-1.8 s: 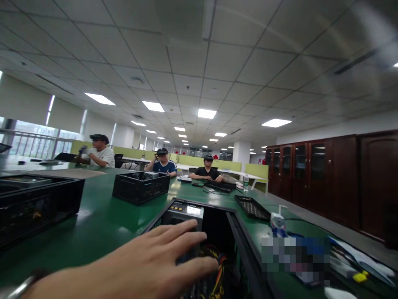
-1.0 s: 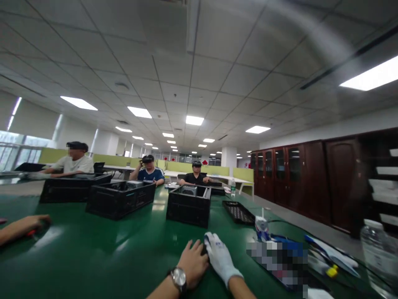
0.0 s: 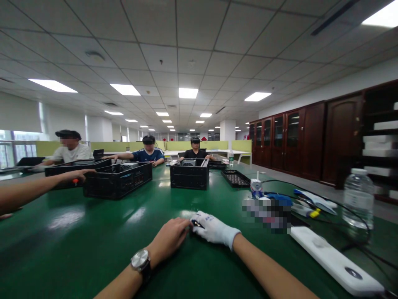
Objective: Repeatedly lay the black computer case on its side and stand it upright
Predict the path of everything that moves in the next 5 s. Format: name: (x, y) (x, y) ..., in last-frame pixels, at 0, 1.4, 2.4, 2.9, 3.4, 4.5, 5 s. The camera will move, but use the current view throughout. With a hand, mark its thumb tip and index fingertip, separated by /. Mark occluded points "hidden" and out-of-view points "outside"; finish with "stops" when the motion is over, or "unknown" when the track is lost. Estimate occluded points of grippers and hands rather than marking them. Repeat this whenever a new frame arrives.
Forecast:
black open computer case: (190, 174) (190, 174) (190, 174) (190, 174) (190, 174) (185, 172) (182, 169)
left hand: (186, 230)/(193, 230) (193, 247)/(199, 237) (194, 249)/(198, 242) (189, 247)/(193, 240) (187, 247)/(193, 240) unknown
right hand: (193, 230)/(189, 224) (196, 226)/(192, 215) (193, 226)/(191, 212) (184, 227)/(182, 217) (185, 225)/(184, 215) (184, 163)/(184, 162) (180, 165)/(181, 166)

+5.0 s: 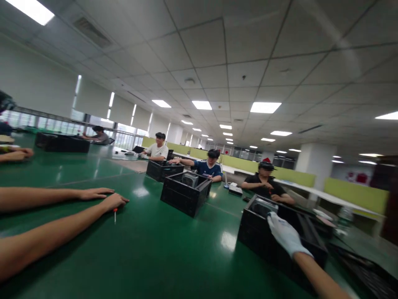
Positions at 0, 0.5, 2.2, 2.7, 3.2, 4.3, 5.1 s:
black open computer case: (280, 237) hidden hidden hidden outside (300, 259) (300, 259)

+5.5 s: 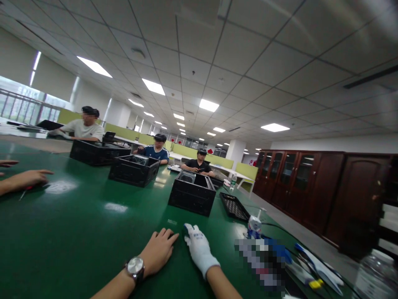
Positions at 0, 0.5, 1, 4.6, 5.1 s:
round CPU cooler fan: hidden hidden hidden (168, 230) (164, 252)
left hand: (172, 246)/(180, 235) (171, 248)/(177, 242) (182, 222)/(186, 215) (164, 257)/(184, 218) (171, 273)/(193, 238)
right hand: (188, 238)/(186, 225) (190, 236)/(186, 233) (191, 231)/(189, 223) (195, 225)/(185, 214) unknown

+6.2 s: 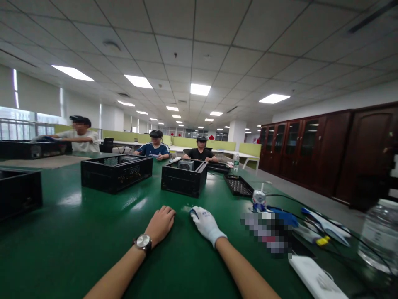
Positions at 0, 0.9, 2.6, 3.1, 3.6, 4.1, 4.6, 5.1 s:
black open computer case: (185, 177) (185, 177) hidden (182, 183) (179, 224) (166, 229) stops
round CPU cooler fan: (170, 215) (170, 215) (170, 215) (170, 215) (170, 215) (161, 217) (132, 210) (118, 230)
right hand: (193, 212)/(192, 210) (191, 231)/(183, 223) unknown

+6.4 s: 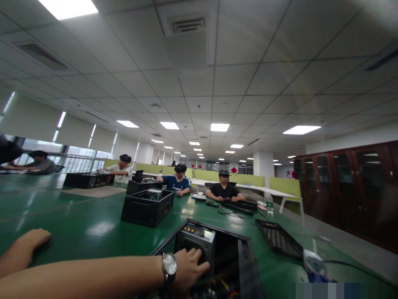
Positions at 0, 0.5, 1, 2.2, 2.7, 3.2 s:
black open computer case: (208, 266) (208, 266) (213, 275) (218, 221) stops
left hand: outside/(206, 267) outside/(211, 286) outside (205, 284)/(209, 274) (206, 286)/(209, 271) (208, 290)/(211, 273)

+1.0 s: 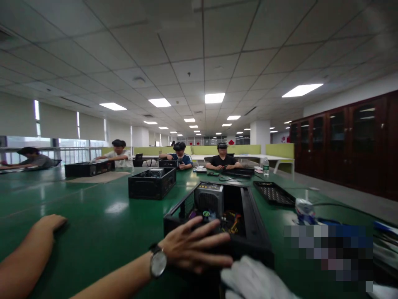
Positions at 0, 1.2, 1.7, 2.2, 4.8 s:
black open computer case: (218, 228) (219, 187) (219, 187) (219, 187) hidden
left hand: (206, 261)/(227, 254) (212, 235)/(214, 228) (212, 236)/(214, 226) (214, 239)/(216, 227) (199, 235)/(199, 229)
right hand: (229, 279)/(225, 274) (242, 231)/(237, 227) unknown

